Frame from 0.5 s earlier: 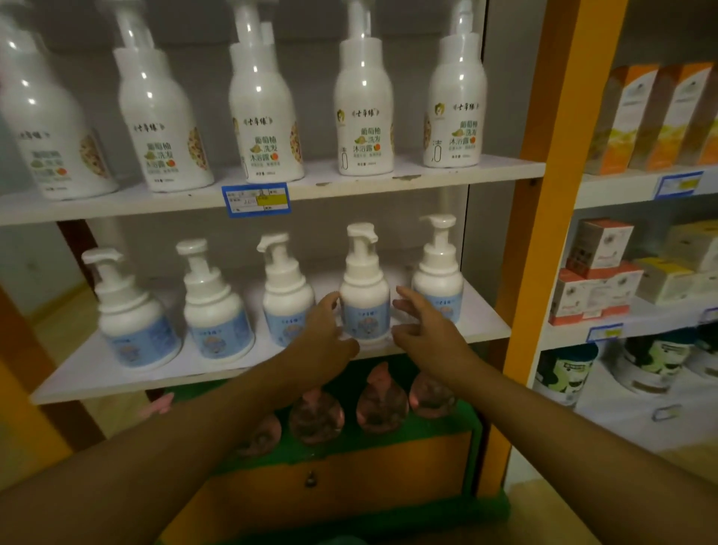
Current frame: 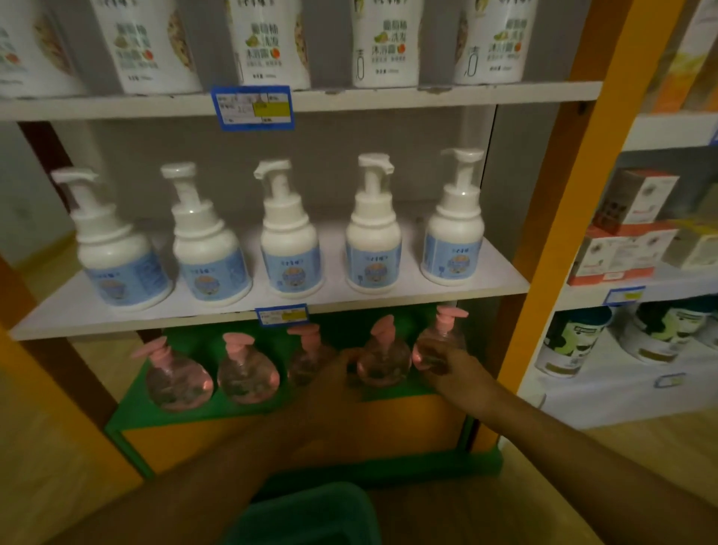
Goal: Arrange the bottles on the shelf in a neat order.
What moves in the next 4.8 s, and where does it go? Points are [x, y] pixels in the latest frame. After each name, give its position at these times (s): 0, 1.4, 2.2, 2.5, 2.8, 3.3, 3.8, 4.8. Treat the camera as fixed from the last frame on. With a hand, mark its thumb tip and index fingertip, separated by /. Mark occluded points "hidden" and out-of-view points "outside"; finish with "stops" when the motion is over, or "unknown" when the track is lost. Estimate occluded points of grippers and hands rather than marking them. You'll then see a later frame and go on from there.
tall white pump bottle with green text: [496, 28] [496, 28] [496, 28] [472, 33] [463, 41] [456, 45] [457, 36] [457, 36]
left hand: [365, 382]/[377, 353] [365, 382]/[368, 336] [476, 136]/[510, 111] [511, 54]/outside [496, 82]/[503, 16] [490, 78]/outside [431, 264]/[427, 216] [414, 352]/[436, 328]
right hand: [417, 370]/[406, 348] [393, 377]/[392, 339] [526, 153]/[511, 142] [551, 15]/outside [518, 55]/outside [546, 43]/outside [530, 221]/[515, 203] [492, 321]/[479, 311]

